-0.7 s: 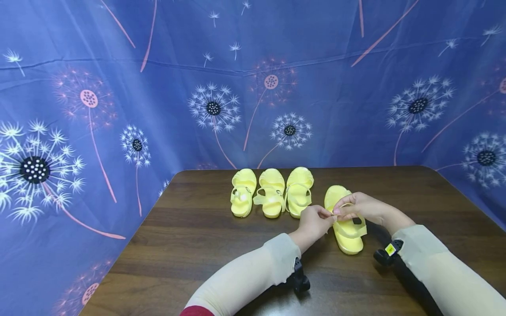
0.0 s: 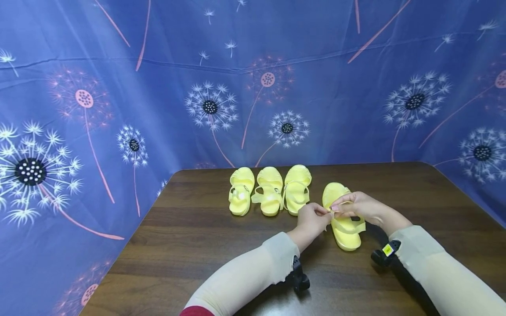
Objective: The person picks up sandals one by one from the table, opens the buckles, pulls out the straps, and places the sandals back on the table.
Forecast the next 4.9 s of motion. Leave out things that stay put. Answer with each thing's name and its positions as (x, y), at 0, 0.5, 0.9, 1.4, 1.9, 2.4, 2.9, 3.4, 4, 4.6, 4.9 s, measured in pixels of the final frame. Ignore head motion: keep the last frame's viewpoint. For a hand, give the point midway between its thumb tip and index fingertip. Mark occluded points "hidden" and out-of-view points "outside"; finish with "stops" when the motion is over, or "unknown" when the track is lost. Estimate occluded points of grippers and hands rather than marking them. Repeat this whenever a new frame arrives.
left hand: (337, 217) (335, 218) (336, 218) (335, 218) (335, 218) (335, 218) (336, 219) (338, 222) (345, 225) (348, 228) (350, 228)
right hand: (339, 210) (340, 211) (341, 208) (343, 205) (345, 203) (346, 201) (352, 197) (361, 196) (372, 214) (364, 226) (364, 227)

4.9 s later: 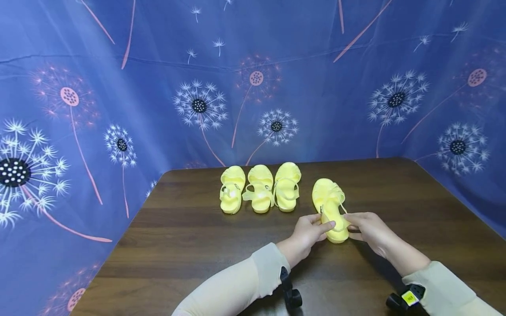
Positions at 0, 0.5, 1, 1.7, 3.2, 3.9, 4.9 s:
yellow sandal: (330, 210) (329, 207) (329, 206) (328, 204) (326, 201) (324, 197) (323, 192)
left hand: (337, 222) (336, 220) (336, 218) (335, 216) (333, 212) (332, 208) (330, 204)
right hand: (350, 220) (349, 218) (348, 217) (347, 214) (345, 209) (344, 205) (341, 200)

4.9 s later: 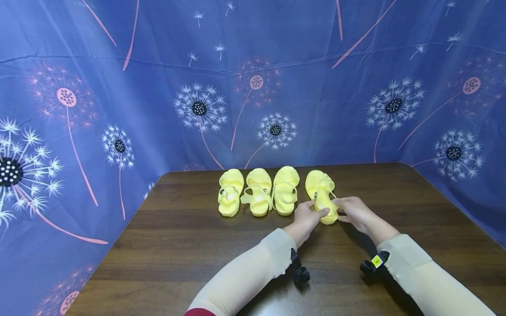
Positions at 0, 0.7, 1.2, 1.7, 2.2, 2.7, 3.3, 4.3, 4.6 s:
left hand: (329, 207) (328, 203) (328, 200) (326, 199) (327, 197) (322, 190) (297, 180) (289, 195) (291, 196)
right hand: (340, 204) (339, 200) (339, 197) (338, 196) (340, 195) (344, 183) (318, 173) (301, 194) (302, 194)

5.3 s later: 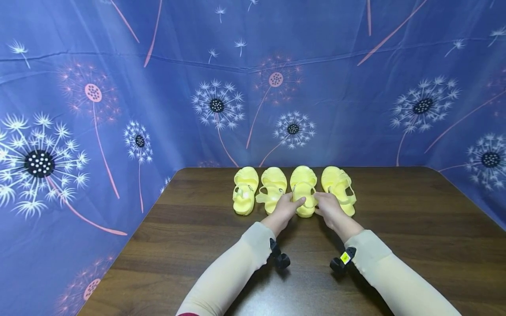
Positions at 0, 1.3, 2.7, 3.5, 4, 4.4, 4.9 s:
yellow sandal: (304, 191) (306, 196) (307, 203) (307, 208) (308, 212) (308, 214) (309, 217)
left hand: (307, 196) (310, 203) (309, 211) (307, 216) (307, 221) unknown
right hand: (322, 195) (324, 201) (325, 210) (325, 216) (324, 220) (326, 223) (327, 227)

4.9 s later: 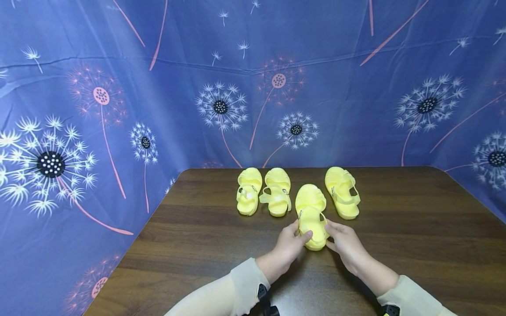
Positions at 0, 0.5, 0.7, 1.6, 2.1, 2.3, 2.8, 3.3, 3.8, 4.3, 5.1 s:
right hand: (331, 227) (330, 227) (331, 225) (307, 206) (304, 214) stops

